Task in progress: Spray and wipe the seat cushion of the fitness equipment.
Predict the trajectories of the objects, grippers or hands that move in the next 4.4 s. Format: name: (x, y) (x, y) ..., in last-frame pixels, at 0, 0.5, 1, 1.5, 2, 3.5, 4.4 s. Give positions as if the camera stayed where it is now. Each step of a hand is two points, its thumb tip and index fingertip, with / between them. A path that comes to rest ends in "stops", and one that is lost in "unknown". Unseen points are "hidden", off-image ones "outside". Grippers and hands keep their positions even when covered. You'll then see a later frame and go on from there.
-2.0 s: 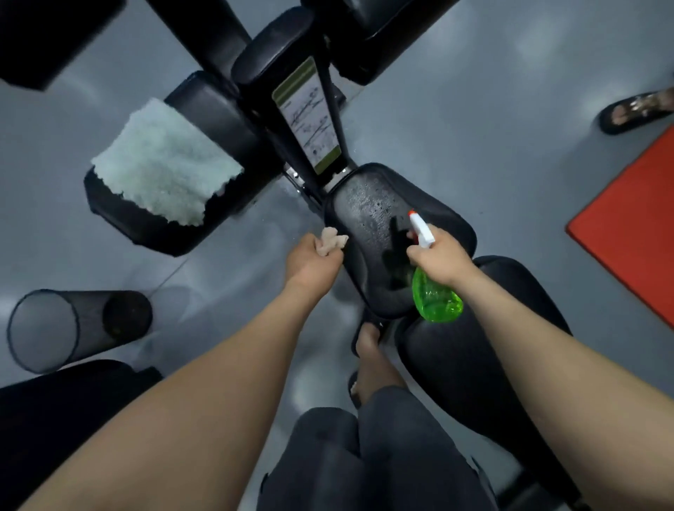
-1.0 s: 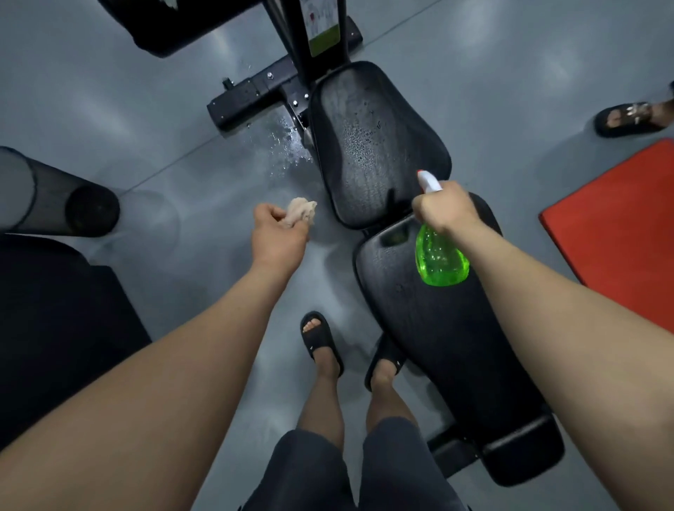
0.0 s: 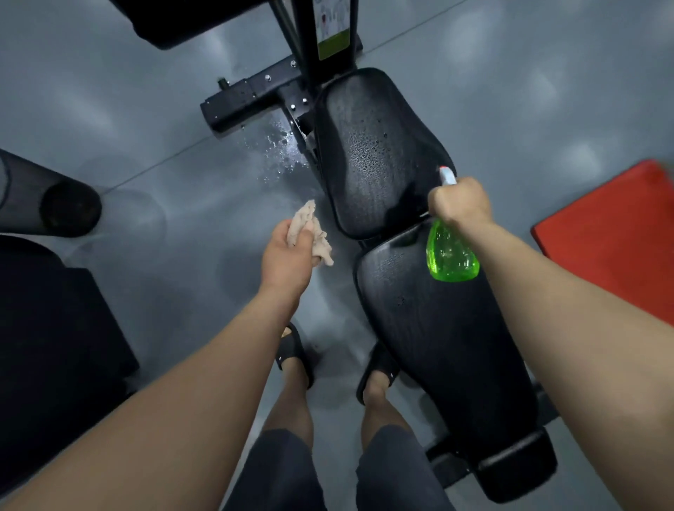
green spray bottle: (452, 248) (320, 266) (308, 251) (315, 256) stops
beige cloth: (311, 232) (250, 253) (249, 270) (253, 239) (247, 222) (278, 233) (413, 121)
left hand: (307, 226)/(311, 225) (250, 259)/(249, 246) (251, 266)/(249, 269) (249, 233)/(245, 231) (224, 235)/(230, 234) (258, 234)/(262, 236) (348, 182)/(327, 147)
right hand: (439, 204)/(438, 200) (306, 235)/(310, 238) (303, 247)/(307, 247) (297, 235)/(304, 233) (263, 211)/(273, 225) (280, 229)/(284, 224) (424, 115)/(411, 105)

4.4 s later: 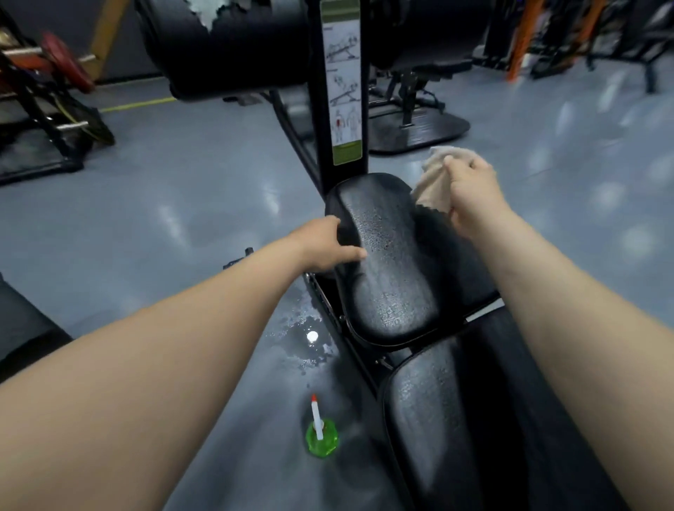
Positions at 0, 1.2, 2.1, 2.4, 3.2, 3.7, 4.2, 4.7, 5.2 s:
beige cloth: (438, 177) (390, 183) (375, 191) (350, 184) (380, 180) (395, 190) (406, 199) (416, 212) (440, 228)
left hand: (366, 254)/(339, 226) (368, 272)/(336, 225) (366, 271)/(336, 224) stops
right hand: (449, 167)/(432, 160) (390, 183)/(392, 167) (376, 204)/(366, 183) (346, 196)/(336, 183) (375, 187)/(374, 175) (395, 193)/(395, 174) (408, 205)/(406, 183) (417, 222)/(413, 196) (442, 234)/(440, 211)

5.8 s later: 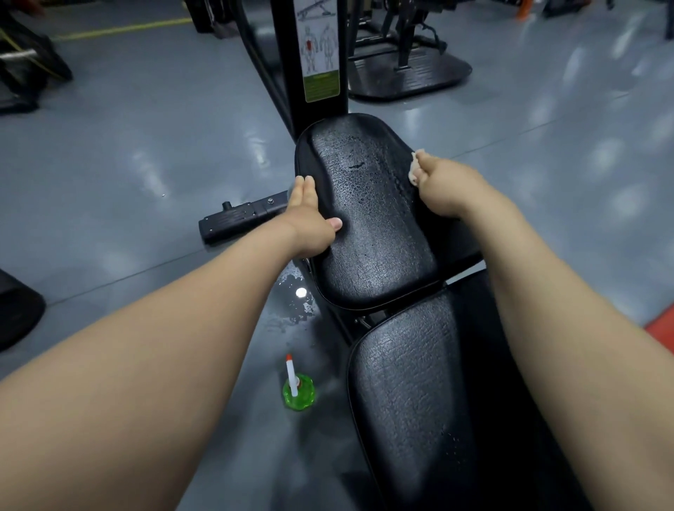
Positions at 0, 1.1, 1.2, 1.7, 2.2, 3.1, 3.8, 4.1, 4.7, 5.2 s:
beige cloth: (417, 169) (354, 135) (349, 124) (350, 147) (321, 166) (311, 173) (355, 123) (330, 133) (313, 165) (313, 241)
left hand: (333, 222)/(307, 177) (334, 222)/(308, 178) (333, 220)/(307, 177) (334, 237)/(302, 202) (323, 266)/(306, 246) (326, 263)/(308, 245) (324, 263)/(307, 244) (324, 263)/(308, 244) (321, 266)/(306, 266) (279, 268)/(296, 251)
right hand: (418, 172)/(421, 152) (357, 148)/(343, 119) (351, 137)/(341, 110) (343, 162)/(328, 135) (313, 183)/(297, 165) (305, 195)/(289, 176) (349, 121)/(354, 109) (322, 145)/(320, 124) (301, 186)/(290, 169) (315, 272)/(294, 261)

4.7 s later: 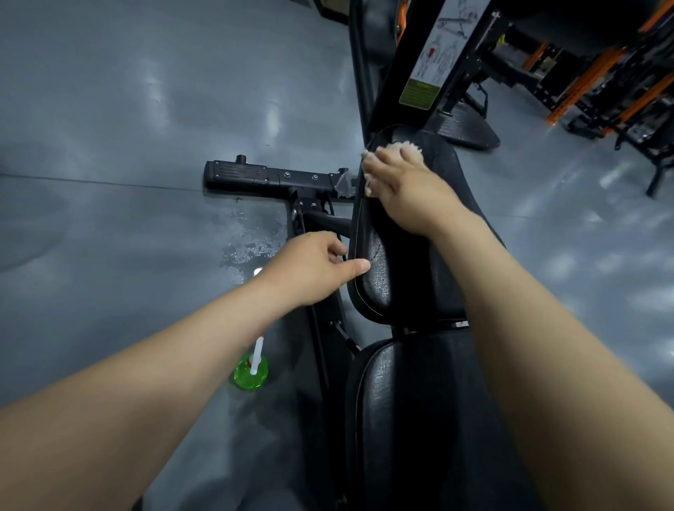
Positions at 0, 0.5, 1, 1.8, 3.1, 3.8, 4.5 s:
beige cloth: (392, 163) (377, 235) (385, 262) (394, 286) (414, 229) (437, 191) (434, 265)
left hand: (369, 262)/(347, 255) (323, 246)/(343, 237) (325, 252)/(353, 243) (345, 247)/(358, 247) (361, 261)/(365, 217) (371, 258)/(362, 216) (366, 258)/(387, 215)
right hand: (373, 177)/(365, 156) (366, 265)/(347, 246) (378, 296)/(359, 265) (389, 320)/(372, 297) (396, 246)/(390, 215) (422, 204)/(422, 177) (427, 288)/(415, 247)

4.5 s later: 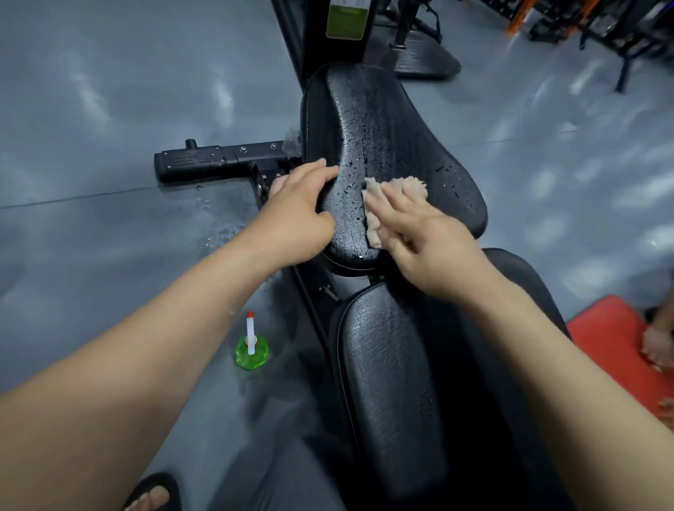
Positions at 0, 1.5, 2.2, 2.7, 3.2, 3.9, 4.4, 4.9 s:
beige cloth: (390, 204) (447, 213) (428, 160) (409, 119) (368, 71) (398, 99) (451, 166) (466, 202)
left hand: (320, 214)/(333, 164) (377, 236)/(352, 177) (375, 234)/(355, 177) (375, 234)/(359, 177) (372, 233)/(355, 184) (374, 234)/(354, 178) stops
right hand: (387, 230)/(368, 191) (435, 230)/(427, 192) (417, 172)/(413, 141) (412, 126)/(412, 97) (364, 85)/(357, 50) (398, 98)/(400, 80) (457, 167)/(455, 148) (467, 208)/(469, 208)

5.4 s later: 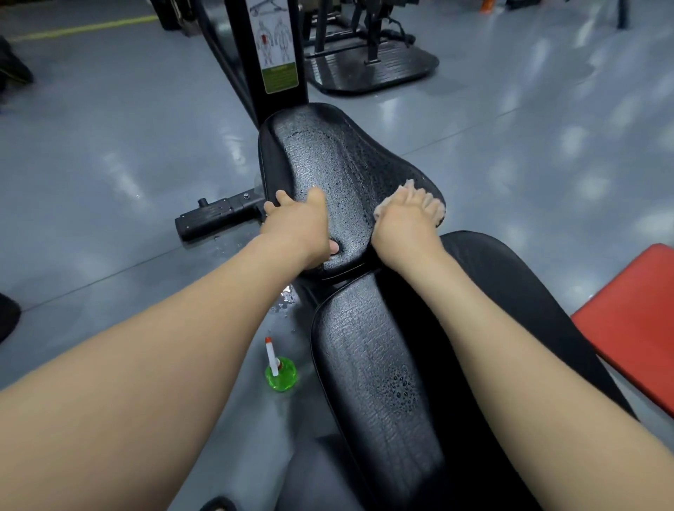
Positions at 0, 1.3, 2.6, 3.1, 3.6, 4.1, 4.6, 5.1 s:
beige cloth: (409, 202) (432, 265) stops
pale green cloth: hidden outside outside (199, 110) (264, 173) (289, 176) (395, 206) (349, 149)
left hand: (334, 242)/(309, 200) (194, 150)/(189, 129) outside (152, 44)/(176, 63) (261, 163)/(240, 120) (277, 166)/(276, 163) (290, 193)/(293, 206) (303, 202)/(281, 169)
right hand: (386, 215)/(411, 190) (285, 115)/(280, 111) outside (208, 13)/(208, 60) (268, 114)/(270, 89) (307, 157)/(320, 165) (396, 185)/(394, 179) (353, 116)/(351, 117)

